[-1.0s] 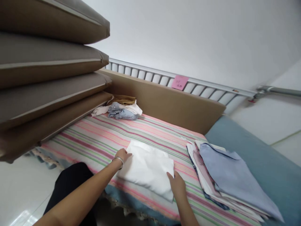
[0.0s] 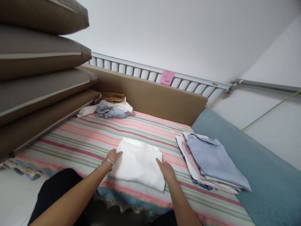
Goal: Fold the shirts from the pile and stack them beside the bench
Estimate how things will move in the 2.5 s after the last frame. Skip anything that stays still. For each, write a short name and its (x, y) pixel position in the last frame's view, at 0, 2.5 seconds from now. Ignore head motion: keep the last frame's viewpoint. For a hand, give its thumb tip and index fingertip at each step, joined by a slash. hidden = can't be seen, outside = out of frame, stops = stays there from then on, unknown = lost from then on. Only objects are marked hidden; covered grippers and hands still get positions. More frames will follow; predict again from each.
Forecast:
white folded shirt: (139, 163) (218, 161)
left hand: (121, 152)/(118, 155) (203, 138)/(201, 135)
right hand: (157, 159)/(159, 165) (228, 169)/(228, 170)

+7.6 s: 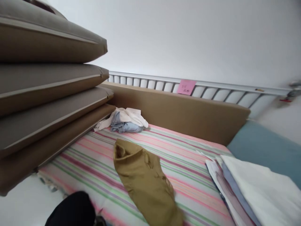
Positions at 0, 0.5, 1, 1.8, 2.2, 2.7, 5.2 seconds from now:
mustard brown buttoned shirt: hidden (143, 185) (125, 190) (125, 188) (125, 187) (125, 192) (166, 144)

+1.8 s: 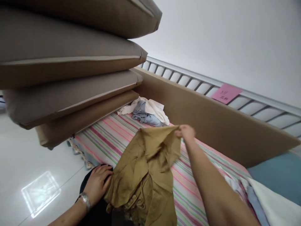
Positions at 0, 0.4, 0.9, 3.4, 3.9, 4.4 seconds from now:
mustard brown buttoned shirt: (145, 174) (146, 173) (146, 177) (208, 151) (177, 178) (172, 185)
left hand: (111, 176)/(113, 175) (112, 175)/(114, 172) (116, 174)/(113, 166) (193, 142)/(186, 140) (156, 179)/(151, 177) (138, 175)/(137, 170)

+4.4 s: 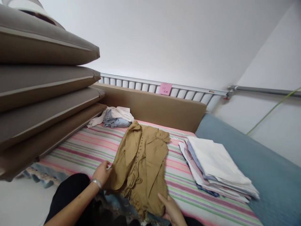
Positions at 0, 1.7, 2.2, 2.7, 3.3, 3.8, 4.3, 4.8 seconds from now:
left hand: (111, 168)/(111, 165) (105, 165)/(103, 157) (105, 165)/(103, 157) (103, 165)/(102, 156) (103, 165)/(102, 156) (111, 163)/(110, 154) (114, 157)/(112, 150) (115, 155)/(117, 149)

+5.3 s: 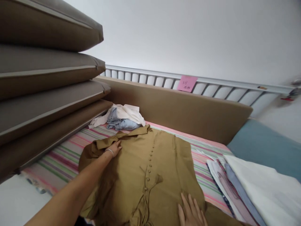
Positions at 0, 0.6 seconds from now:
mustard brown buttoned shirt: (146, 177) (145, 186)
left hand: (122, 148)/(122, 142) (135, 170)/(136, 160)

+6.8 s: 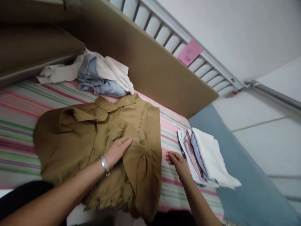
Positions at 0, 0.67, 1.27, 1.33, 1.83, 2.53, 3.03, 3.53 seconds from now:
right hand: (169, 154)/(168, 153) (149, 219)/(162, 195) (150, 215)/(159, 194) (155, 217)/(157, 192) (171, 219)/(167, 213) (148, 179)/(150, 166) (144, 166)/(143, 156) (115, 138)/(113, 135)

